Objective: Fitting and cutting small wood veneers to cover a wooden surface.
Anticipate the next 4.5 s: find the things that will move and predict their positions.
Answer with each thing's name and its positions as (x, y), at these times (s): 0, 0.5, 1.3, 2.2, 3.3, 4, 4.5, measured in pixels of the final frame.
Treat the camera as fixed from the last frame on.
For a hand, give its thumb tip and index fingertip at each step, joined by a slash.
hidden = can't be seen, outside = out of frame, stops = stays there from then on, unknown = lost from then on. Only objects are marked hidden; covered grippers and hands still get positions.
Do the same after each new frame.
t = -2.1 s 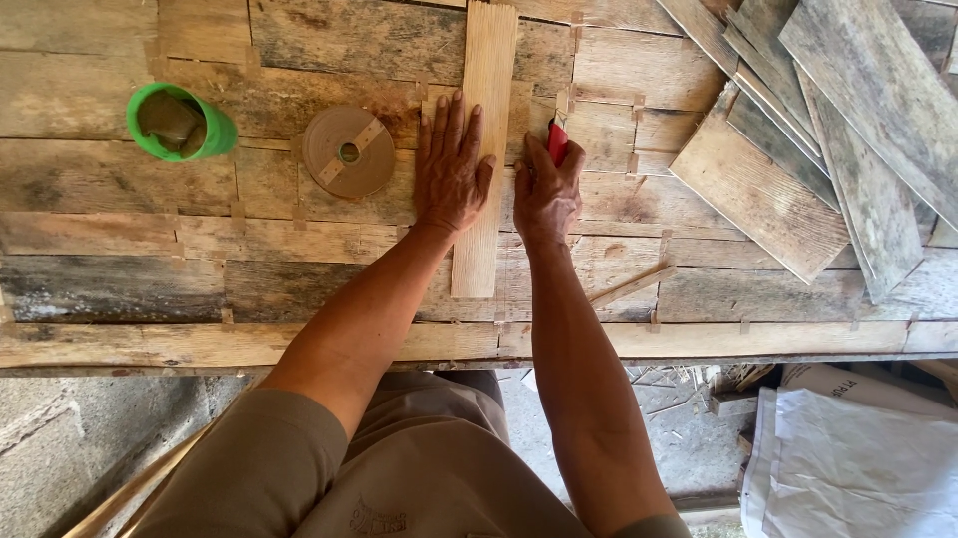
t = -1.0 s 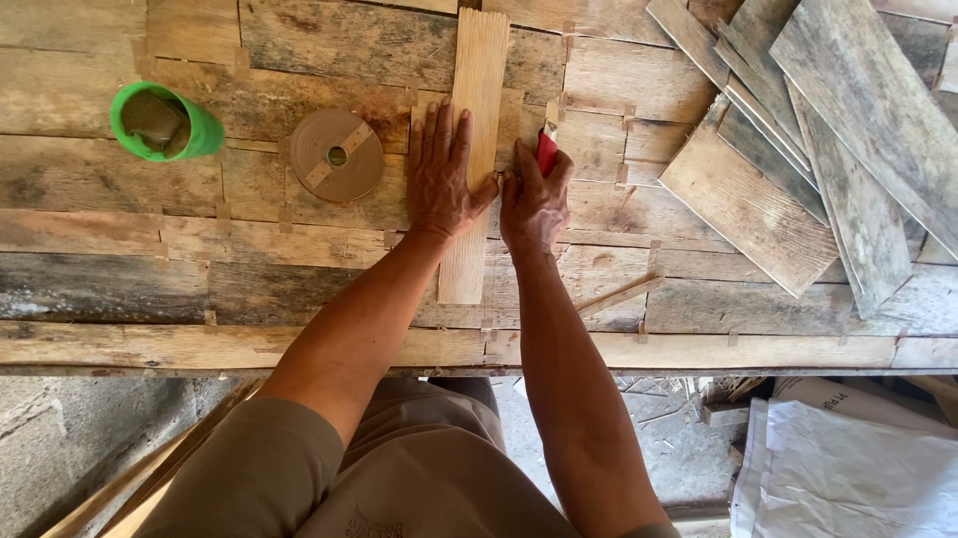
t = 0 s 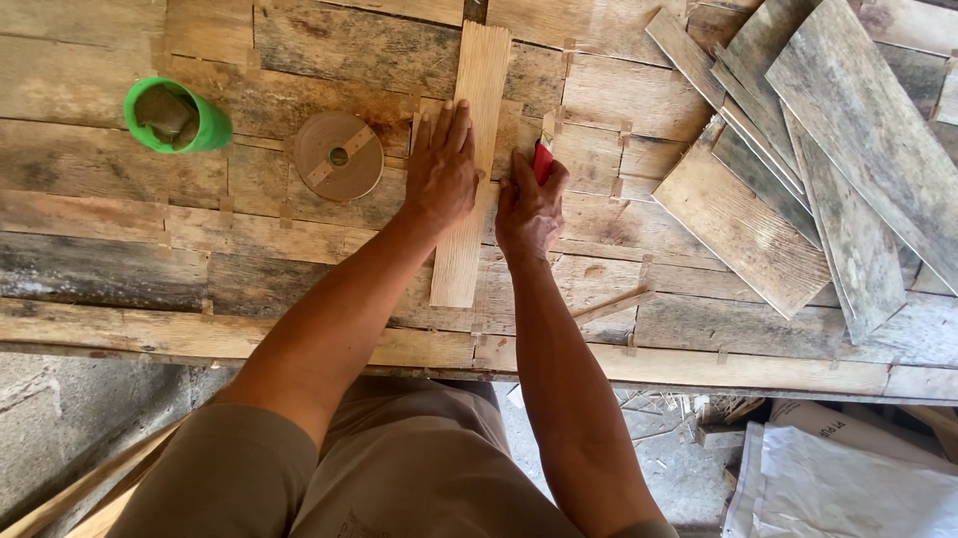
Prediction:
red utility knife: (542, 161) (555, 163) (494, 157) (485, 183) (477, 228) (487, 160) (487, 156)
long pale wood strip: (474, 164) (464, 172) (465, 179) (458, 176) (460, 177) (456, 183) (457, 186)
left hand: (479, 168)/(465, 109) (457, 161)/(460, 124) (461, 177)/(481, 115) (457, 186)/(475, 111) (460, 155)/(475, 113) (450, 177)/(473, 117) (458, 181)/(473, 121)
right hand: (504, 180)/(517, 152) (541, 195)/(543, 148) (501, 166)/(503, 141) (489, 196)/(485, 172) (481, 242)/(483, 221) (493, 173)/(497, 149) (493, 170)/(496, 144)

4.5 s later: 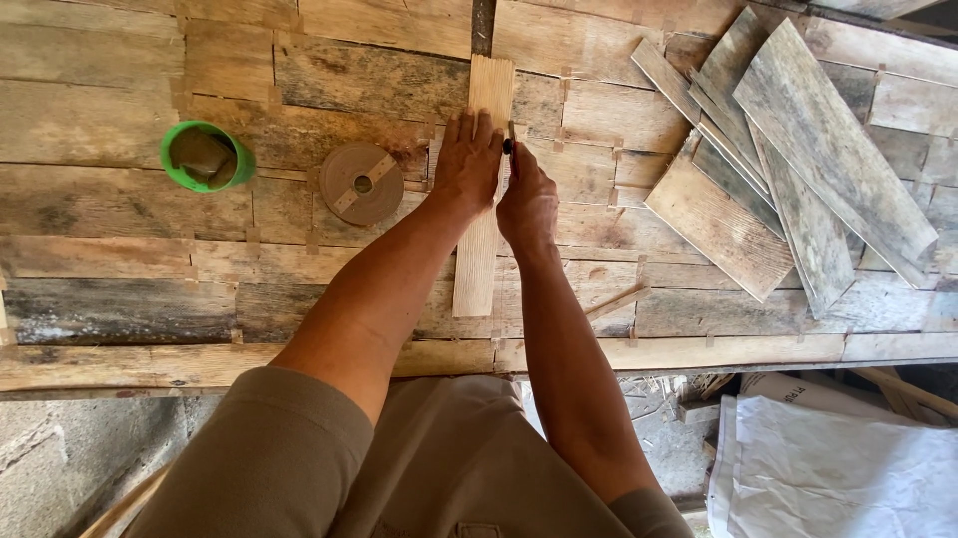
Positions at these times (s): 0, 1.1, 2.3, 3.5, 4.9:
red utility knife: (512, 155) (506, 201) (503, 227) (513, 152) (505, 214)
right hand: (519, 169)/(519, 144) (514, 216)/(507, 191) (509, 244)/(508, 220) (518, 166)/(520, 139) (513, 227)/(507, 207)

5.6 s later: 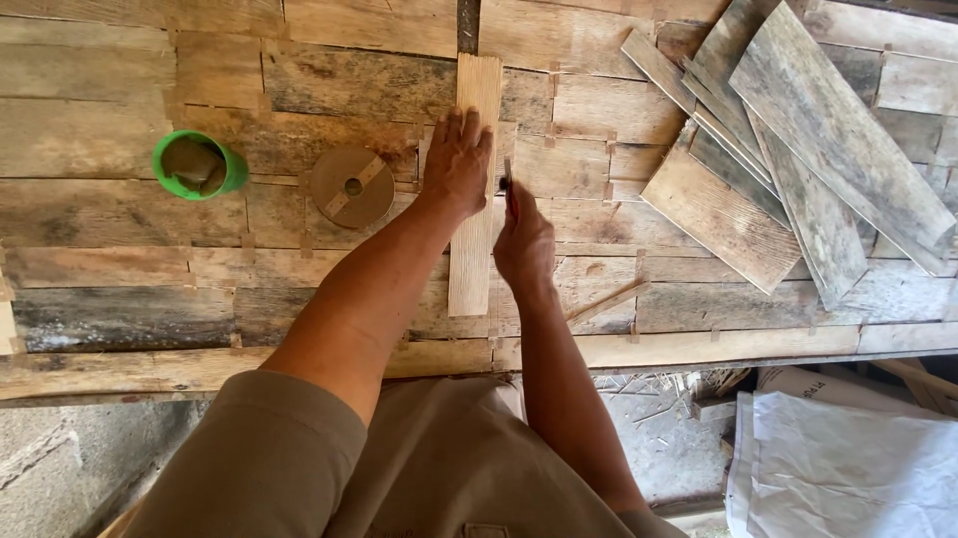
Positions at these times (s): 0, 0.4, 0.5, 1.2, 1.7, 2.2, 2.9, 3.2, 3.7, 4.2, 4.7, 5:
red utility knife: (509, 194) (502, 152) (501, 152) (501, 188) (499, 228) (510, 188) (500, 149) (505, 155) (499, 211) (498, 223) (501, 225) (542, 218)
right hand: (514, 201)/(514, 184) (508, 167)/(509, 143) (507, 165)/(510, 141) (510, 205)/(499, 182) (504, 239)/(501, 215) (517, 199)/(516, 177) (508, 156)/(506, 142) (513, 175)/(501, 149) (508, 225)/(500, 203) (504, 229)/(498, 208) (505, 239)/(503, 213) (538, 232)/(539, 201)

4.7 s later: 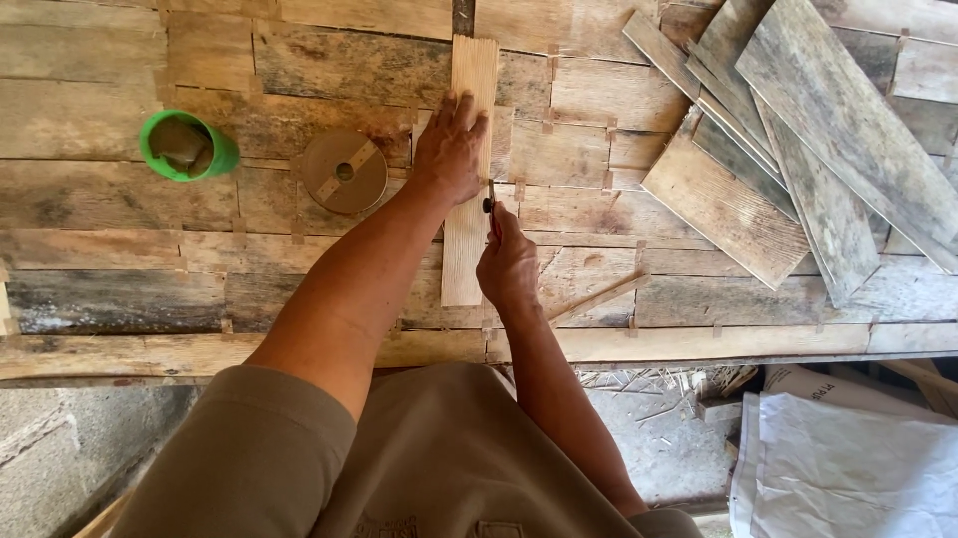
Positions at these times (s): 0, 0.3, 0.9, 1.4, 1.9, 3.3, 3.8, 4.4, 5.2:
red utility knife: (493, 215) (530, 207) (596, 182) (602, 199) stops
long pale wood strip: (469, 172) (471, 169) (462, 175) (466, 169) (446, 176) (441, 185) stops
small narrow veneer piece: (501, 143) (501, 143) (501, 143) (511, 141) (512, 140) (572, 190) (543, 192) (571, 183) (514, 142)
small wide veneer piece: hidden hidden (432, 147) (432, 147) (432, 147) (500, 185) (489, 180) (489, 202) (498, 235)
left hand: (465, 168)/(484, 105) (471, 173)/(487, 102) (478, 195)/(453, 124) (477, 210)/(444, 155) (464, 207)/(434, 163) (495, 168)/(507, 178) (480, 168)/(483, 201) (480, 189)/(486, 208) (506, 122)/(489, 108)
right hand: (501, 232)/(499, 205) (535, 225)/(536, 193) (563, 197)/(572, 163) (510, 151)/(522, 138) (488, 161)/(523, 142) (565, 183)/(546, 191) (523, 211)/(535, 180) (549, 198)/(559, 184) (513, 182)/(521, 164)

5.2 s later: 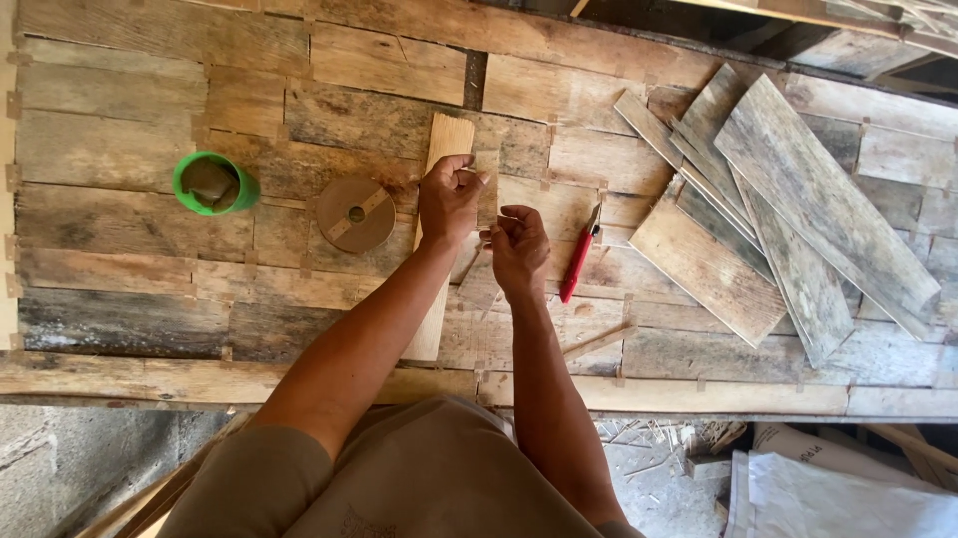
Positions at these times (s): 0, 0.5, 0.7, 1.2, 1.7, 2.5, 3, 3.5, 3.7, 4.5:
small narrow veneer piece: (486, 188) (471, 131) (479, 118) (477, 79) (473, 71) (472, 65) stops
left hand: (486, 172)/(473, 160) (471, 118)/(461, 110) (476, 103)/(465, 93) (441, 87)/(454, 77) (430, 87)/(465, 57) (429, 85)/(465, 52) (429, 85)/(465, 48) (430, 81)/(468, 49) (430, 76)/(469, 50) (422, 81)/(474, 61)
right hand: (494, 224)/(502, 209) (484, 171)/(489, 169) (483, 146)/(491, 143) (482, 103)/(488, 85) (474, 96)/(480, 82) (462, 104)/(476, 79) (463, 103)/(480, 71) (461, 99)/(476, 74) (461, 100)/(476, 75) (455, 126)/(503, 85)

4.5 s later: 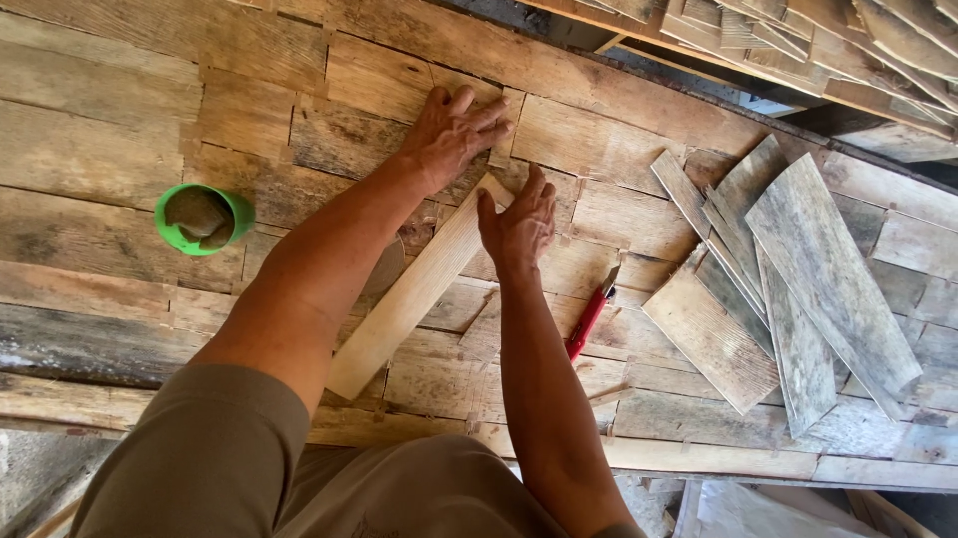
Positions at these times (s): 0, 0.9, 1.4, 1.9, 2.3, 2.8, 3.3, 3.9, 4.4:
red utility knife: (590, 317) (594, 306) (582, 212) (545, 172) (544, 173) (539, 173) (535, 177) (541, 177) (570, 184)
left hand: (449, 137)/(510, 124) (504, 174)/(501, 130) (492, 165)/(507, 132) (492, 176)/(511, 135) stops
right hand: (481, 194)/(541, 159) (585, 326)/(601, 321) (581, 227)/(586, 203) (579, 176)/(561, 169) (576, 175)/(561, 171) (579, 184)/(564, 177) (578, 192)/(562, 180) (579, 194)/(561, 179) (602, 196)/(590, 191)

